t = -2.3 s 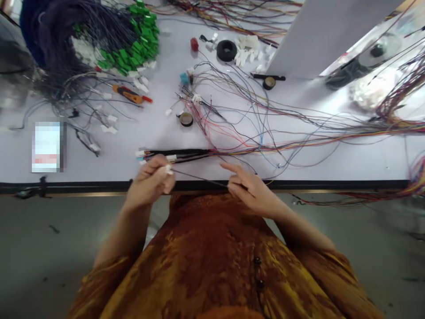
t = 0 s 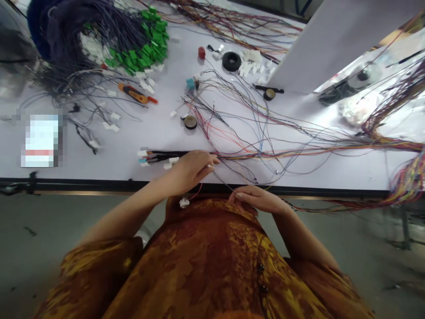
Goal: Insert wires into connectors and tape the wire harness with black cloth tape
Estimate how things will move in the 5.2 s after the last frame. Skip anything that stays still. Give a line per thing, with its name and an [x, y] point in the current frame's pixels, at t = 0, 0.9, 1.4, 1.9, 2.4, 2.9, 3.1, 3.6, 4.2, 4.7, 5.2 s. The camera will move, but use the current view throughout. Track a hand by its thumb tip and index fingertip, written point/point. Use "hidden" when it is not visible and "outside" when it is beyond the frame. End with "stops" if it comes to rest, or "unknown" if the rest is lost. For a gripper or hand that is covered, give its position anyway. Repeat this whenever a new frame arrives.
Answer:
left hand: [212, 169]/[212, 171] [160, 187]/[157, 194] [198, 124]/[201, 126] [203, 124]/[202, 127] [203, 124]/[204, 124] [199, 124]/[196, 124] [197, 122]/[193, 125] [196, 122]/[191, 128] [195, 119]/[190, 127] [205, 148]/[205, 149] [210, 156]/[208, 158]
right hand: [233, 195]/[229, 208] [210, 140]/[208, 139] [211, 141]/[208, 135] [211, 137]/[208, 136] [209, 138]/[209, 138] [213, 129]/[214, 126] [206, 141]/[204, 137] [210, 139]/[207, 136] [208, 144]/[212, 143] [210, 142]/[213, 146] [215, 135]/[220, 141]

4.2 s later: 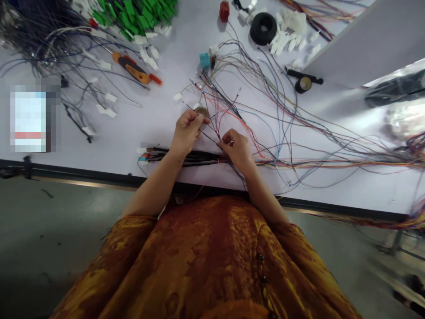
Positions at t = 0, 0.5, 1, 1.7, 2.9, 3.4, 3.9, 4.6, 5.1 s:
multicolored wire harness: [258, 160] [258, 161] [269, 162] [268, 162] [260, 164] [252, 169] [257, 165] [257, 164] [264, 166]
left hand: [206, 113]/[198, 121] [214, 148]/[214, 149] [217, 157]/[215, 157] [218, 156]/[219, 155] [219, 160]/[218, 161] [216, 127]/[216, 134] [215, 120]/[213, 129] [196, 116]/[198, 126] [192, 114]/[193, 122]
right hand: [217, 143]/[222, 143] [220, 142]/[223, 146] [227, 136]/[232, 142] [220, 142]/[230, 143] [220, 143]/[229, 148] [223, 133]/[224, 124] [215, 141]/[212, 143] [226, 129]/[222, 134] [216, 125]/[216, 116]

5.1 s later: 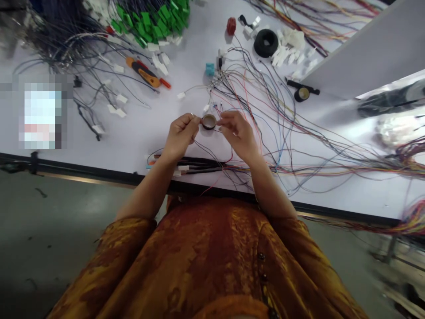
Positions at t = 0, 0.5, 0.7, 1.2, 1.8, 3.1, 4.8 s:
multicolored wire harness: [267, 167] [256, 166] [256, 165] [255, 165] [253, 164] [270, 169] [264, 170]
left hand: [201, 118]/[201, 125] [192, 121]/[194, 121] [192, 124]/[192, 123] [192, 126]/[191, 124] [199, 130]/[196, 130] [252, 133]/[258, 136] [251, 119]/[248, 125]
right hand: [223, 129]/[223, 120] [202, 127]/[203, 130] [202, 127]/[203, 130] [202, 130]/[203, 133] [202, 131]/[203, 136] unknown

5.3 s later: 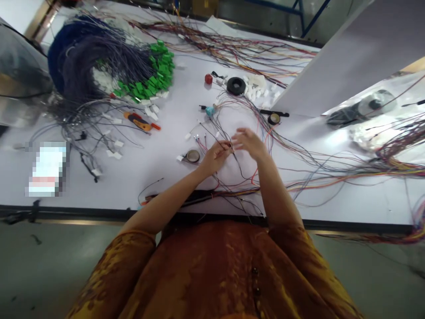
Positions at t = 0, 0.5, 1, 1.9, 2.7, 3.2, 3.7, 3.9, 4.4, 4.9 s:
multicolored wire harness: [251, 188] [252, 188] [265, 188] [263, 192] [269, 191] [267, 192] [266, 192] [271, 192] [247, 194] [247, 191]
left hand: [230, 152]/[231, 153] [209, 117]/[212, 107] [217, 129]/[221, 126] [228, 132]/[225, 132] [216, 144]/[212, 149] [212, 135]/[212, 140] [242, 142]/[238, 140] [222, 155]/[227, 153] [200, 151]/[200, 156] [180, 163]/[182, 161]
right hand: [235, 134]/[235, 130] [262, 140]/[255, 145] [247, 149]/[240, 151] [234, 159]/[226, 158] [242, 155]/[242, 158] [240, 154]/[240, 159] [231, 157]/[227, 162] [242, 150]/[243, 159] [237, 149]/[241, 144] [189, 154]/[191, 157]

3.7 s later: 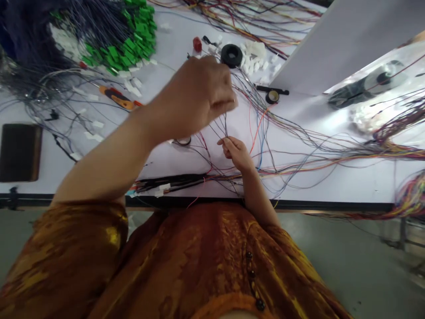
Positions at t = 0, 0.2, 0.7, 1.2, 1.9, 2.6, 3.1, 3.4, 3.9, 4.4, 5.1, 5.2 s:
multicolored wire harness: [259, 175] [264, 174] [240, 176] [240, 175] [239, 170] [237, 168] [236, 171] [233, 172] [234, 173] stops
small white connector: hidden hidden hidden [165, 142] [164, 143] [168, 146] [164, 149] [160, 149] [157, 149] [155, 147] [150, 141] [151, 139]
left hand: [234, 117]/[230, 116] [211, 133]/[218, 132] [189, 131]/[190, 137] [170, 146]/[172, 145] [165, 142]/[166, 142] [169, 145]/[170, 146] [168, 150]/[167, 149] [163, 149]/[163, 149] [165, 145]/[169, 148] [162, 143]/[165, 144] [158, 137]/[164, 140] [158, 136]/[164, 139]
right hand: [224, 138]/[220, 144] [235, 131]/[237, 141] [231, 130]/[235, 125] [178, 136]/[181, 138] [177, 142]/[181, 147] [175, 144]/[180, 151] [174, 147]/[177, 154] [174, 149]/[177, 154] [176, 152]/[176, 156] [187, 135]/[185, 133] [166, 124]/[178, 131] [167, 137]/[176, 141]

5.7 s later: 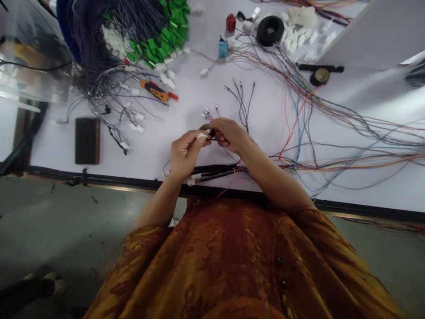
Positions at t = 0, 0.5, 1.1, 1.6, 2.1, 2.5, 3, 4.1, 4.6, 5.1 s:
multicolored wire harness: [278, 164] [271, 166] [276, 167] [275, 166] [274, 165] [284, 163] [284, 160] [283, 160] [294, 158] [284, 159]
small roll of black cloth tape: [212, 133] [214, 134] [233, 133] [225, 129] [221, 141] [224, 128] [240, 131] [236, 137] [236, 124] [245, 132]
small white connector: [200, 136] [192, 129] [200, 123] [199, 132] [184, 121] [217, 159] [191, 116] hidden [212, 123] hidden
left hand: [206, 134]/[208, 135] [198, 126]/[201, 129] [216, 137]/[213, 128] [220, 133]/[222, 136] [207, 118]/[208, 125] [226, 149]/[230, 147] [219, 129]/[217, 126] [237, 134]/[236, 137] [238, 140]/[238, 141] [237, 131]/[233, 131]
right hand: [208, 121]/[213, 123] [219, 137]/[219, 132] [235, 129]/[233, 126] [229, 144]/[229, 139] [227, 160]/[218, 151] [226, 131]/[228, 127] [239, 127]/[237, 124] [234, 125]/[235, 129] [237, 113]/[243, 114] [240, 133]/[240, 123]

